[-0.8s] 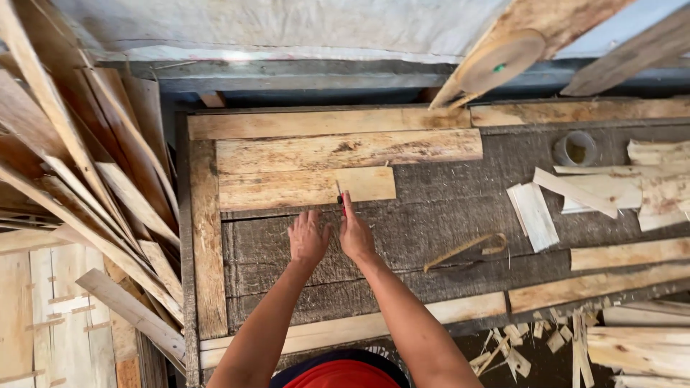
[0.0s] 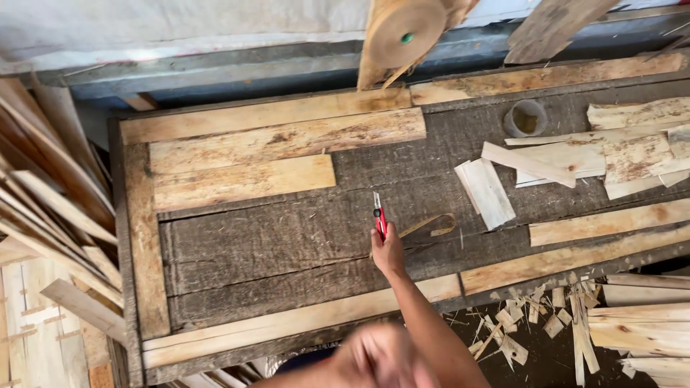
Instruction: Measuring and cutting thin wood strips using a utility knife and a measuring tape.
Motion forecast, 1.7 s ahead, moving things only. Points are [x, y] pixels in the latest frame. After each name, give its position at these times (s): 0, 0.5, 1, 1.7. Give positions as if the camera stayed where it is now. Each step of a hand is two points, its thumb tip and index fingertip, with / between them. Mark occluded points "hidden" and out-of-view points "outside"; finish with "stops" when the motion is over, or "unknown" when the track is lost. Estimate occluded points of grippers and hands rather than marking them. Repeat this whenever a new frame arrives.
red utility knife: [379, 219] [440, 210] [484, 194] [490, 195]
short pale wood veneer piece: [486, 194] [486, 194] [489, 185] [470, 186]
right hand: [372, 228]/[381, 228] [436, 219]/[442, 220] [466, 206]/[486, 198] [488, 203]/[493, 197]

